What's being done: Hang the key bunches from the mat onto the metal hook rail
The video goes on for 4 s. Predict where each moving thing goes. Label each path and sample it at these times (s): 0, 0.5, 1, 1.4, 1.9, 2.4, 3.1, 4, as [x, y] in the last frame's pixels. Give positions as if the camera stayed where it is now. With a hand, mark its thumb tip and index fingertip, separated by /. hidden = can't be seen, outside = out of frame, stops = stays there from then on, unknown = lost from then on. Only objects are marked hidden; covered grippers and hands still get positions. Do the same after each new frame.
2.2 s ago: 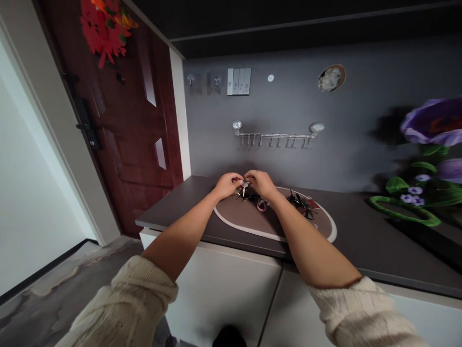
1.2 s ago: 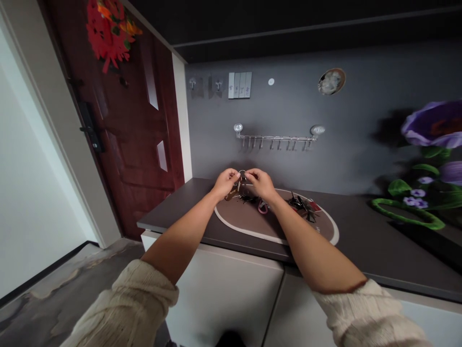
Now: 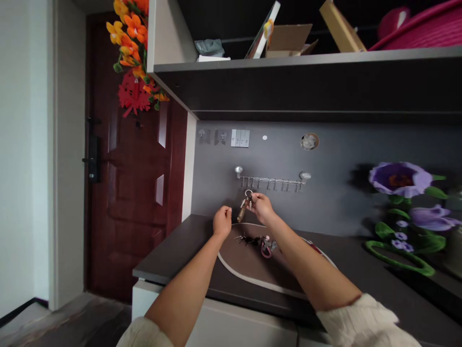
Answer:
key bunch with brown fob: [244, 206] [238, 197] stops
small silver key bunch: [242, 239] [242, 239] [242, 239] [242, 239] [242, 239] [242, 239] [241, 234] [245, 223]
left hand: [230, 208]/[232, 212] [230, 209]/[231, 212] [230, 210]/[231, 213] [235, 218]/[236, 219] [242, 234]/[242, 233] unknown
right hand: [251, 196]/[251, 195] [245, 186]/[244, 186] [245, 192]/[244, 192] [250, 203]/[251, 201] [252, 226]/[250, 224] [252, 232]/[248, 229] [252, 232]/[249, 231] [250, 219]/[250, 221]

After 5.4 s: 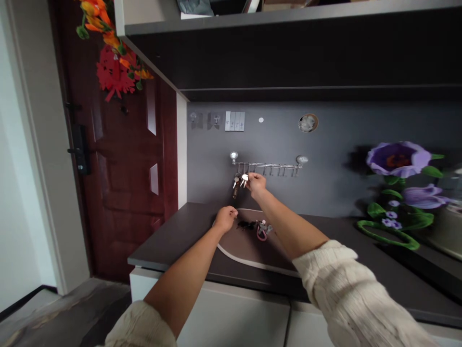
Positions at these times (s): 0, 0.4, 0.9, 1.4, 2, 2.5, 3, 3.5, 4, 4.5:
black-headed key: [243, 225] [243, 225] [243, 225] [243, 225] [243, 225] [243, 225] [241, 222] [240, 218] [243, 218] [241, 214]
left hand: [237, 213]/[238, 215] [237, 213]/[238, 216] [236, 213]/[238, 215] [236, 213]/[238, 216] [243, 223]/[244, 218] [241, 227]/[249, 224] [238, 219]/[242, 221] [238, 213]/[241, 215] [239, 209]/[242, 209] [240, 210]/[243, 209]
right hand: [249, 174]/[248, 174] [246, 171]/[246, 172] [246, 176]/[245, 176] [246, 177]/[246, 177] [254, 202]/[252, 198] [254, 212]/[251, 209] [252, 214]/[249, 211] [246, 217]/[245, 215] stops

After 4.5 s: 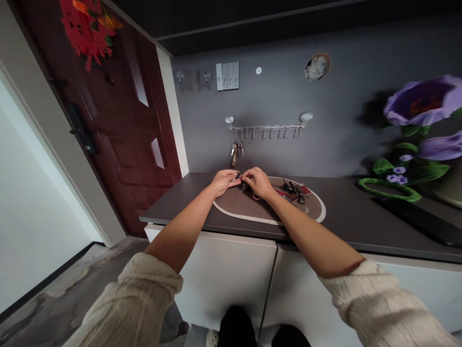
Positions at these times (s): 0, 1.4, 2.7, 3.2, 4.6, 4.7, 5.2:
black-headed key: [240, 178] [251, 156] [247, 146] stops
left hand: [238, 174]/[240, 173] [241, 179]/[242, 183] [242, 179]/[241, 184] [244, 181]/[240, 185] [245, 176]/[247, 179] stops
right hand: [244, 178]/[242, 178] [255, 150]/[252, 152] [254, 142]/[250, 141] [256, 161]/[253, 162] [252, 179]/[250, 179] stops

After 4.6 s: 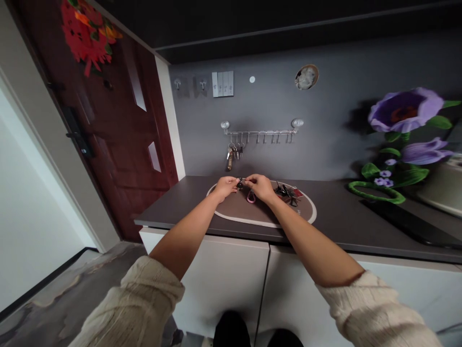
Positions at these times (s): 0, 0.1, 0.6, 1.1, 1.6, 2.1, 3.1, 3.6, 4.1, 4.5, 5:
black-headed key: [240, 184] [241, 185] [243, 186] [245, 182] [246, 179] [249, 168] [249, 145] [249, 149] stops
left hand: [240, 180]/[241, 183] [240, 179]/[241, 182] [242, 179]/[243, 181] [241, 178]/[242, 182] [244, 181]/[245, 186] [242, 183]/[243, 187] [244, 184]/[245, 188] [244, 184]/[244, 188] [245, 185]/[245, 189] [246, 188]/[248, 186] [250, 190]/[253, 190]
right hand: [246, 182]/[245, 182] [244, 182]/[243, 182] [245, 181]/[243, 182] [249, 177]/[247, 178] [250, 175]/[249, 177] [252, 164]/[252, 166] [253, 139]/[252, 141] [253, 145]/[251, 146] unknown

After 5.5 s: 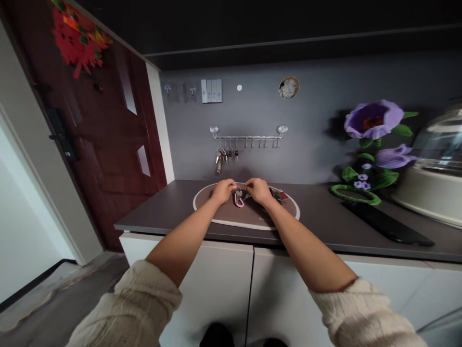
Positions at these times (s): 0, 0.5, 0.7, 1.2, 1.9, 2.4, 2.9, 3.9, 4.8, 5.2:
keyring with pink loop strap: [238, 198] [239, 194] [239, 192] [234, 189] [235, 188] [242, 174] [242, 169] [242, 161] stops
left hand: [235, 186]/[238, 189] [237, 179]/[239, 180] [237, 177]/[239, 177] [237, 174]/[237, 173] [237, 174]/[238, 175] [238, 181]/[240, 185] [239, 184]/[240, 187] [239, 185]/[240, 187] [243, 188]/[245, 188] [251, 192]/[251, 194]
right hand: [247, 188]/[243, 187] [245, 185]/[242, 186] [243, 182]/[241, 183] [240, 178]/[240, 179] [243, 175]/[245, 177] [247, 162]/[247, 164] unknown

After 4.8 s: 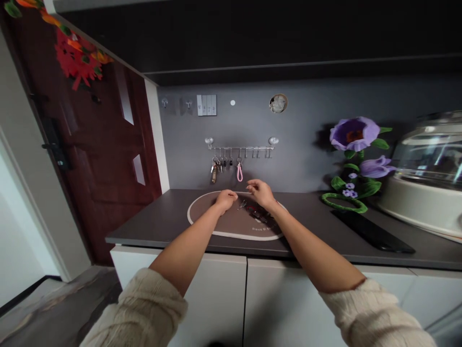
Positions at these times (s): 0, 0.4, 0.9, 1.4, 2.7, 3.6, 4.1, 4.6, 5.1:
metal key on small ring: [243, 203] [243, 203] [245, 202] [241, 200] [248, 185] [245, 162] stops
left hand: [237, 197]/[239, 198] [245, 202]/[245, 203] [243, 201]/[244, 203] [241, 194]/[241, 194] [243, 192]/[242, 194] [243, 194]/[243, 197] [244, 194]/[243, 197] [248, 202]/[247, 201] [250, 211]/[254, 207]
right hand: [249, 188]/[247, 183] [249, 195]/[246, 192] [250, 196]/[246, 194] [247, 195]/[245, 194] [251, 181]/[251, 183] [249, 158]/[248, 157] [250, 163]/[249, 161] [253, 171]/[251, 171] [258, 196]/[255, 196]

